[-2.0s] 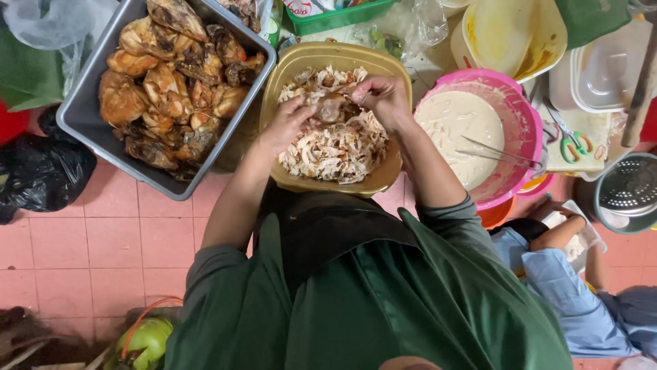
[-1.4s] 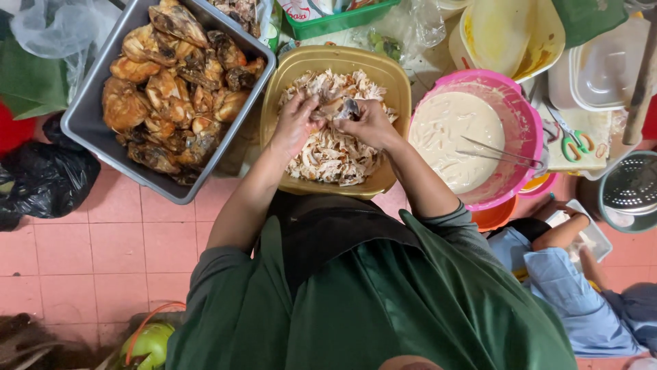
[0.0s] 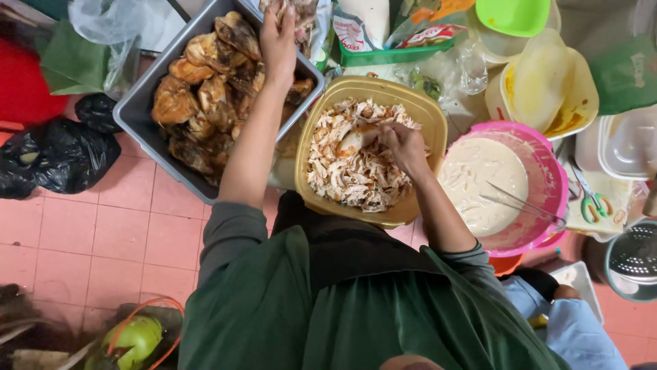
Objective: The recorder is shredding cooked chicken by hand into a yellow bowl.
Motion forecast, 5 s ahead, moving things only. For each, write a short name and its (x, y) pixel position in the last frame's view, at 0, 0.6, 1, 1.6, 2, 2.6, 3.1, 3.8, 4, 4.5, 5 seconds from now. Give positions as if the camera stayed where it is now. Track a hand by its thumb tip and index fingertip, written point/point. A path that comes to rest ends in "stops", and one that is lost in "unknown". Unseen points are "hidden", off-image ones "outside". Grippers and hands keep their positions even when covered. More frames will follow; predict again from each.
white chicken breast chunk: (355, 141) (352, 138) (354, 137) (357, 137) (317, 117) (330, 120) (360, 135) (367, 145) (371, 153) (363, 148) (359, 139)
left hand: (291, 13)/(290, 6) (356, 131)/(361, 111) (349, 135)/(352, 127) (344, 145)/(349, 143) (325, 128)/(326, 125) (332, 134)/(331, 128) (357, 154)/(355, 142) (366, 153)/(368, 148) (367, 160)/(367, 158) (357, 156)/(361, 158) (357, 144)/(355, 144)
right hand: (386, 129)/(381, 127) (359, 145)/(360, 128) (361, 151)/(359, 142) (373, 153)/(370, 138) (382, 166)/(366, 147) (382, 140)/(382, 121) (367, 143)/(370, 138) (370, 159)/(367, 145) (380, 148)/(376, 144) (375, 143)/(376, 137) (365, 143)/(370, 139)

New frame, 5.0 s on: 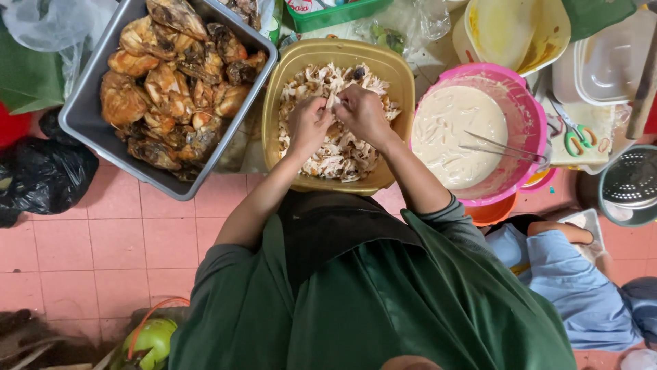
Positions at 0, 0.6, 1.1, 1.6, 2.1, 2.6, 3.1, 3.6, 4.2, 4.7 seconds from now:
white chicken breast chunk: (332, 103) (337, 100) (328, 104) (334, 104) (333, 106) (329, 100) (313, 95) (313, 122) (328, 114) (337, 102)
left hand: (331, 109)/(329, 109) (340, 112)/(339, 100) (331, 109)/(326, 95) (339, 114)/(340, 100) (335, 116)/(337, 112) (331, 111)/(332, 97) (321, 101)/(320, 92) (313, 133)/(306, 107) (332, 126)/(325, 105) (342, 111)/(342, 102)
right hand: (338, 107)/(343, 101) (344, 114)/(344, 100) (363, 90)/(362, 91) (344, 110)/(346, 111) (345, 109)/(347, 106) (335, 111)/(336, 98) (354, 91)/(354, 87) (322, 126)/(317, 111) (366, 82)/(371, 83) (355, 100)/(353, 100)

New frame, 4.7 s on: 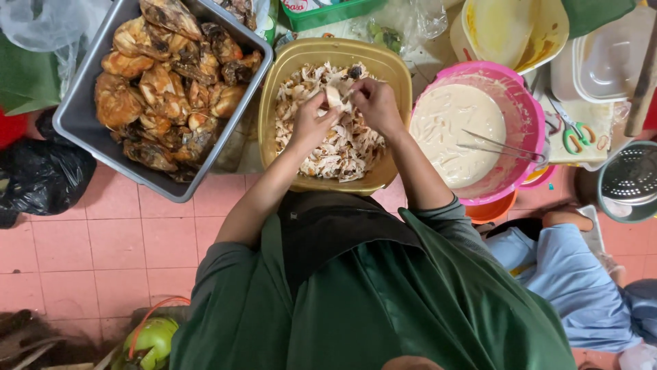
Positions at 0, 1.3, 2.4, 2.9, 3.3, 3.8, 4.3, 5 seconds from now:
white chicken breast chunk: (334, 99) (313, 111) (323, 109) (321, 105) (323, 104) (325, 103) (323, 106) (307, 139)
left hand: (339, 108)/(339, 99) (311, 126)/(309, 104) (319, 121)/(319, 100) (322, 112)/(321, 100) (320, 108)/(321, 100) (316, 110)/(317, 98) (317, 111)/(319, 96) (307, 113)/(298, 95)
right hand: (352, 96)/(350, 97) (321, 124)/(324, 108) (348, 98)/(352, 77) (348, 93)/(348, 90) (329, 110)/(323, 100) (329, 110)/(320, 102) (330, 110)/(326, 98) (315, 156)/(319, 139)

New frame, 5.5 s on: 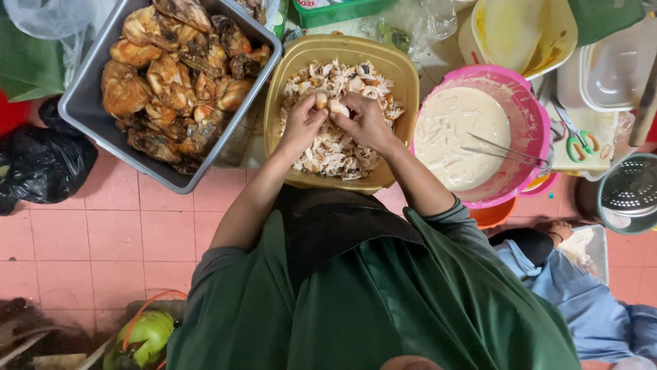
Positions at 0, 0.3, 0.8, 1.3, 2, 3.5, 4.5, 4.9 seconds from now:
white chicken breast chunk: (331, 105) (343, 107) (329, 96) (298, 112) (337, 111) (333, 102) (312, 97) (320, 106)
left hand: (327, 112)/(328, 94) (309, 98)/(314, 92) (328, 107)/(330, 97) (307, 113)/(296, 118) (340, 124)/(339, 108) (330, 115)/(335, 106) (312, 106)/(316, 85) (320, 111)/(317, 95)
right hand: (335, 116)/(335, 108) (345, 116)/(344, 110) (333, 105)/(336, 99) (344, 132)/(361, 121) (338, 109)/(345, 98) (336, 107)/(339, 101) (354, 92)/(352, 83) (323, 112)/(323, 94)

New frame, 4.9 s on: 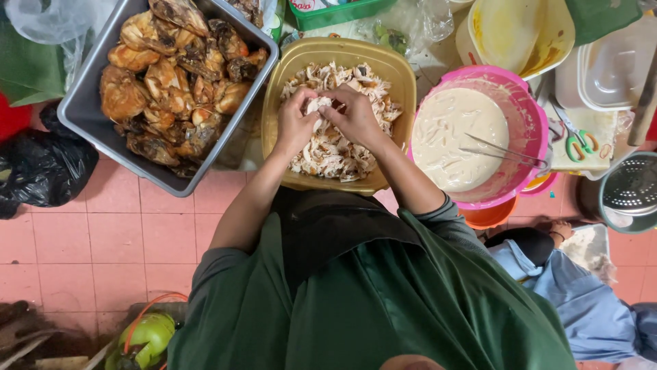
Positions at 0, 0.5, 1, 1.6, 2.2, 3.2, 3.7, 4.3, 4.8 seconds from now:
white chicken breast chunk: (319, 105) (318, 104) (315, 104) (327, 101) (340, 102) (335, 105) (322, 99) hidden hidden
left hand: (319, 110)/(316, 95) (321, 111)/(316, 90) (317, 111)/(318, 92) (322, 110)/(322, 96) (332, 114)/(335, 106) (335, 117)/(334, 111) (320, 104)/(321, 95) (308, 117)/(306, 101) (251, 105)/(247, 93)
right hand: (323, 111)/(322, 93) (337, 101)/(336, 96) (349, 101)/(348, 96) (329, 110)/(333, 99) (343, 104)/(341, 102) (341, 111)/(338, 101) (348, 97)/(353, 100) (326, 155)/(322, 141) (264, 87)/(258, 74)

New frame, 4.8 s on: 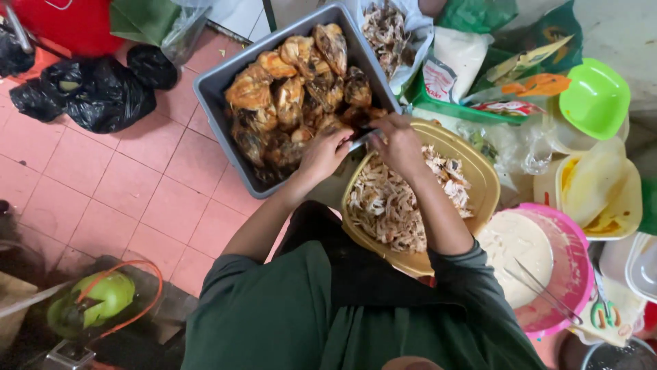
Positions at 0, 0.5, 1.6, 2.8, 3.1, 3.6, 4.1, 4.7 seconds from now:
browned chicken piece: (331, 47) (339, 38) (417, 175) (422, 170) (422, 176) (423, 175) (427, 180) (407, 183)
left hand: (350, 144)/(351, 133) (314, 136)/(315, 125) (414, 185)/(421, 162) (421, 179)/(428, 151) (415, 182)/(432, 162) (415, 177)/(416, 170) (412, 179)/(418, 158) (405, 191)/(413, 173)
right hand: (372, 137)/(373, 125) (347, 48)/(347, 23) (429, 196)/(441, 183) (440, 175)/(431, 168) (436, 177)/(429, 172) (442, 171)/(435, 176) (450, 175)/(435, 169) (425, 174)/(431, 175)

